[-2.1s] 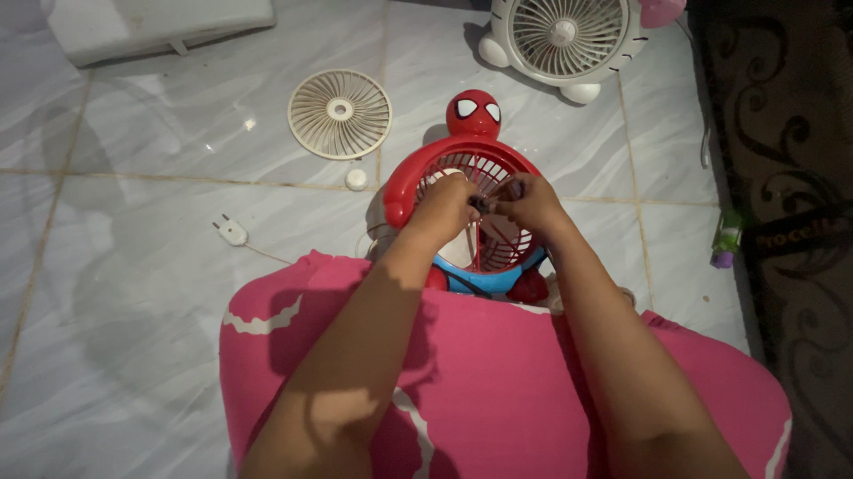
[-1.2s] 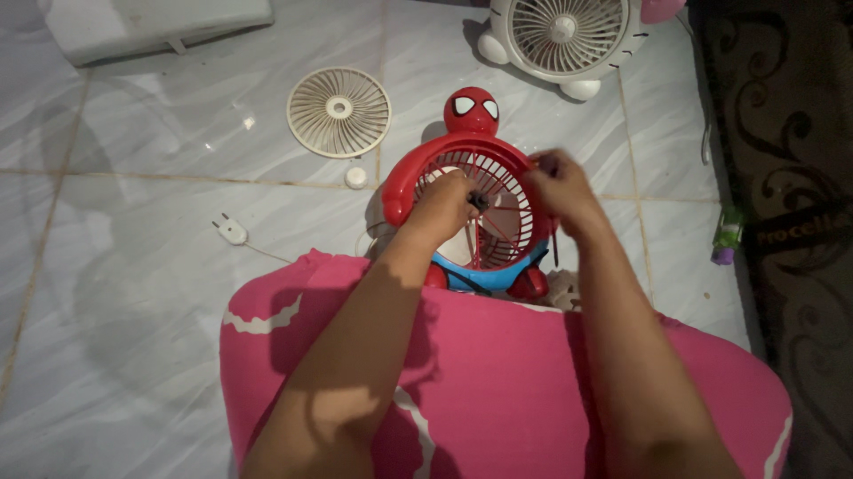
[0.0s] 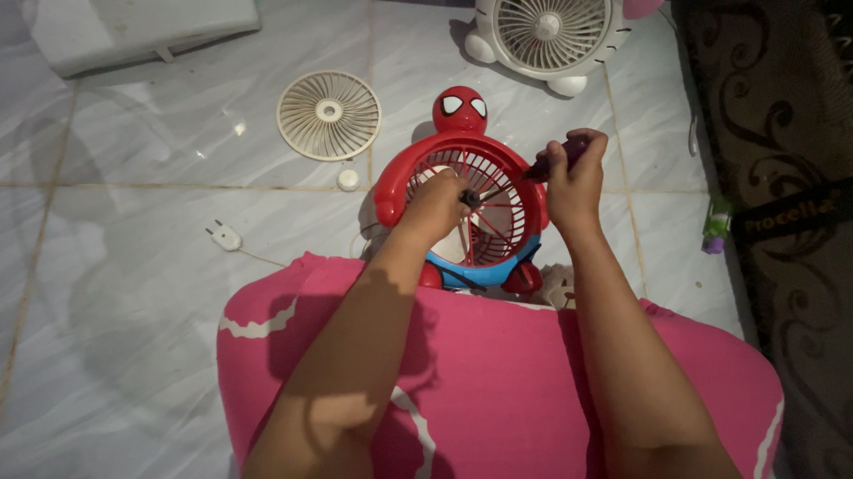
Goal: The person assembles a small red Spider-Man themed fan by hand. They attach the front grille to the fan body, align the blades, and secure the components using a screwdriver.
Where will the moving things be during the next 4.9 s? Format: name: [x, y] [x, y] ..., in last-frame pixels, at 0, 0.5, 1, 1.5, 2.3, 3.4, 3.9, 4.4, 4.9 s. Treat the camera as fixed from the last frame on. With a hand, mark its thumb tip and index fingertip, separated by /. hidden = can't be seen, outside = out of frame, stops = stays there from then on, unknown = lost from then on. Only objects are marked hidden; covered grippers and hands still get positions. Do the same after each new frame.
dark-handled screwdriver: [546, 166] [523, 161] [512, 162] [524, 164] [516, 162] [518, 172] [528, 179] [529, 174] [515, 174]
left hand: [468, 212]/[469, 197] [466, 209]/[472, 189] [476, 197]/[485, 194] [473, 213]/[483, 184] [478, 195]/[491, 182] [491, 196]/[500, 180] [510, 208]/[515, 185] [492, 205]/[506, 178] [479, 195]/[495, 184]
right hand: [554, 144]/[570, 136] [499, 148]/[532, 134] [523, 160]/[520, 128] [511, 153]/[545, 166] [504, 166]/[515, 148] [496, 161]/[533, 167] [502, 170]/[539, 177] [518, 176]/[543, 167] [517, 178]/[526, 156]

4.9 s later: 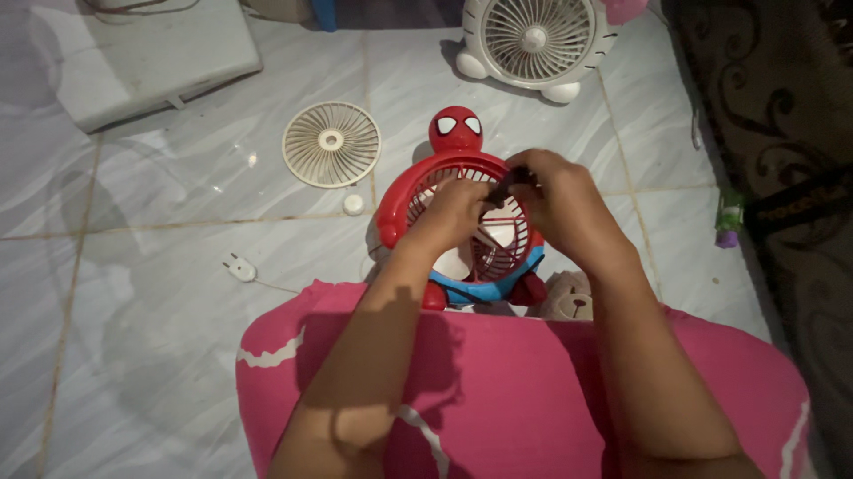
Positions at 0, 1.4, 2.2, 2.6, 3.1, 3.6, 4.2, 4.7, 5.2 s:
red and blue Spider-Man fan: [461, 220] [463, 215] [464, 217] [463, 217] [472, 215] [493, 210] [495, 211] [495, 220] [522, 207]
dark-handled screwdriver: [505, 185] [520, 178] [507, 176] [507, 176] [521, 174] [585, 170] [604, 176] [574, 199] [590, 164]
left hand: [479, 206]/[493, 194] [500, 210]/[510, 178] [492, 199]/[506, 181] [482, 204]/[501, 191] [437, 175]/[409, 145] [409, 170]/[404, 196] [355, 186]/[352, 186] [379, 148]/[376, 142] [491, 194]/[492, 185]
right hand: [507, 189]/[515, 167] [502, 184]/[526, 177] [503, 177]/[517, 171] [496, 183]/[506, 161] [499, 180]/[520, 163] [601, 124]/[593, 140] [577, 135]/[590, 164] [552, 207]/[568, 179] [572, 171]/[595, 158]

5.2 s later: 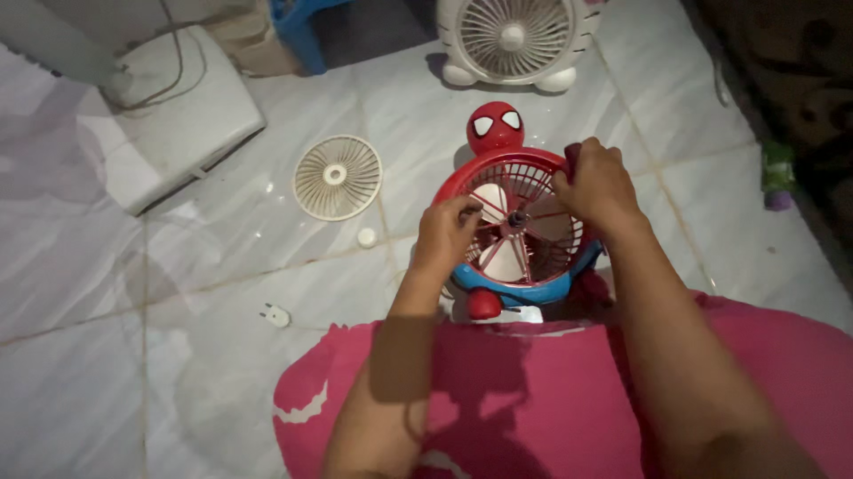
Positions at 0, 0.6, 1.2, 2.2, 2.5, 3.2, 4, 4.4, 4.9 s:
red and blue Spider-Man fan: [514, 220] [511, 220] [512, 221] [511, 221] [509, 220] [510, 221] [507, 222] [509, 223] [556, 203]
dark-handled screwdriver: [576, 164] [572, 166] [570, 166] [510, 172] [509, 171] [509, 172] [491, 176] [575, 131] [648, 189]
left hand: [478, 214]/[479, 205] [501, 226]/[503, 217] [503, 223]/[507, 217] [499, 225]/[490, 201] [499, 224]/[490, 201] [500, 224]/[491, 201] [503, 213]/[501, 209] [449, 199]/[404, 169] [510, 215]/[501, 209]
right hand: [558, 175]/[581, 156] [563, 177]/[576, 164] [563, 178]/[574, 168] [493, 184]/[506, 149] [495, 184]/[508, 150] [494, 184]/[507, 153] [474, 197]/[498, 143] [564, 135]/[579, 93] [616, 199]/[636, 202]

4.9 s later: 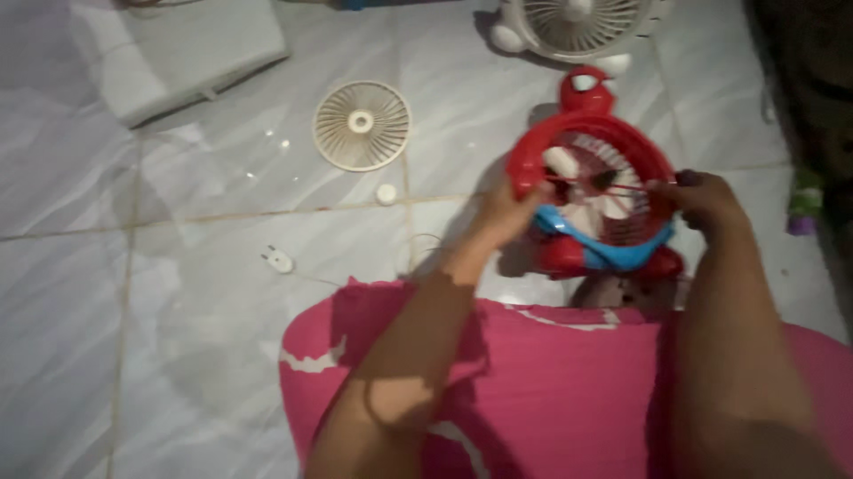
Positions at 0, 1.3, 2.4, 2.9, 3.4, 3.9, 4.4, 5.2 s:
red and blue Spider-Man fan: [594, 182] [657, 150] [534, 197] [536, 195] [536, 194] [535, 196] [525, 202] [523, 203]
dark-handled screwdriver: [686, 182] [768, 153] [614, 168] [615, 165] [615, 165] [616, 166] [636, 115] [543, 160]
left hand: [549, 188]/[536, 180] [526, 189]/[527, 177] [526, 194]/[531, 185] [534, 198]/[533, 184] [537, 196]/[538, 181] [532, 198]/[533, 187] [522, 208]/[523, 197] [518, 207]/[524, 196]
right hand: [651, 188]/[668, 194] [731, 148]/[747, 154] [592, 169]/[613, 157] [592, 168]/[612, 158] [593, 170]/[615, 158] [590, 171]/[617, 157] [632, 110]/[663, 86] [532, 166]/[552, 125]

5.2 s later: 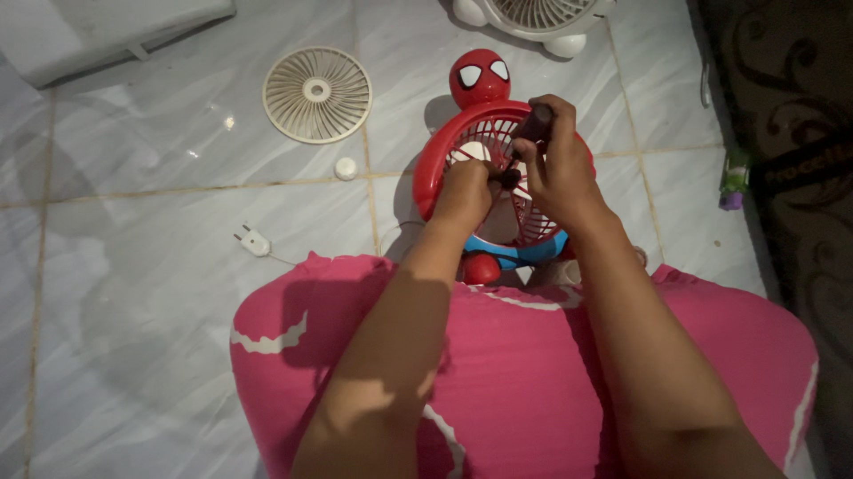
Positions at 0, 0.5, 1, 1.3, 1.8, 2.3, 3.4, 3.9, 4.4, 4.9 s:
left hand: [497, 184]/[503, 173] [496, 183]/[500, 173] [511, 186]/[501, 166] [511, 178]/[509, 170] [515, 180]/[503, 160] [513, 165]/[510, 157] [521, 171]/[514, 143] [515, 163]/[529, 146] [526, 168]/[518, 142] [510, 165]/[523, 143]
right hand: [519, 139]/[541, 99] [519, 137]/[540, 102] [503, 130]/[547, 118] [490, 144]/[525, 100] [513, 128]/[539, 115] [514, 143]/[519, 98] [499, 128]/[535, 129] [512, 149]/[491, 106] [522, 128]/[546, 112] [521, 133]/[528, 114]

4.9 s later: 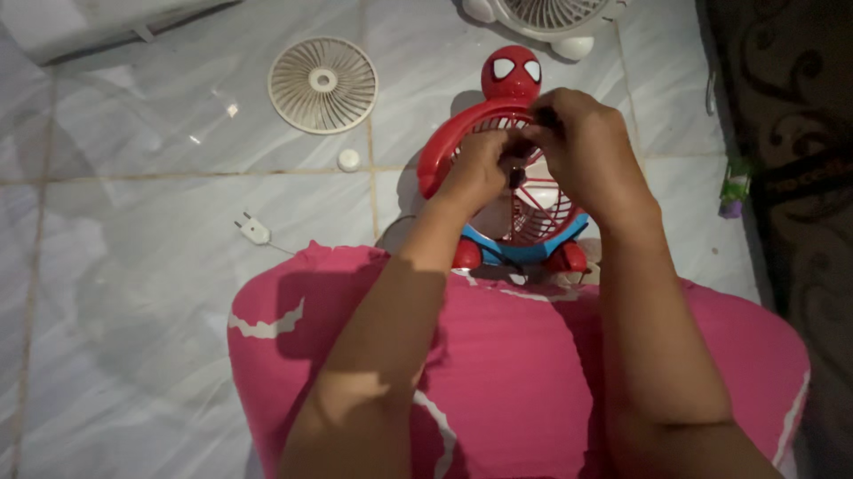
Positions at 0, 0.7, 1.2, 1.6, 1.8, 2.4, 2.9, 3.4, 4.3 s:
red and blue Spider-Man fan: [510, 180] [503, 182] [512, 177] [517, 179] [519, 180] [524, 189] [513, 188] [510, 189] [514, 207]
dark-handled screwdriver: [541, 122] [538, 133] [530, 122] [545, 132] [533, 125] [542, 130] [536, 138] [545, 142] [607, 158]
left hand: [515, 163]/[529, 142] [514, 160]/[528, 138] [512, 164]/[524, 139] [525, 161]/[529, 143] [530, 165]/[535, 146] [513, 193]/[508, 189] [524, 171]/[521, 171] [500, 193]/[495, 180] [359, 132]/[322, 86]
right hand: [531, 130]/[538, 112] [538, 130]/[540, 109] [527, 135]/[520, 105] [514, 132]/[546, 117] [534, 135]/[527, 107] [524, 119]/[549, 127] [525, 138]/[531, 107] [535, 139]/[561, 131] [575, 151]/[590, 161]

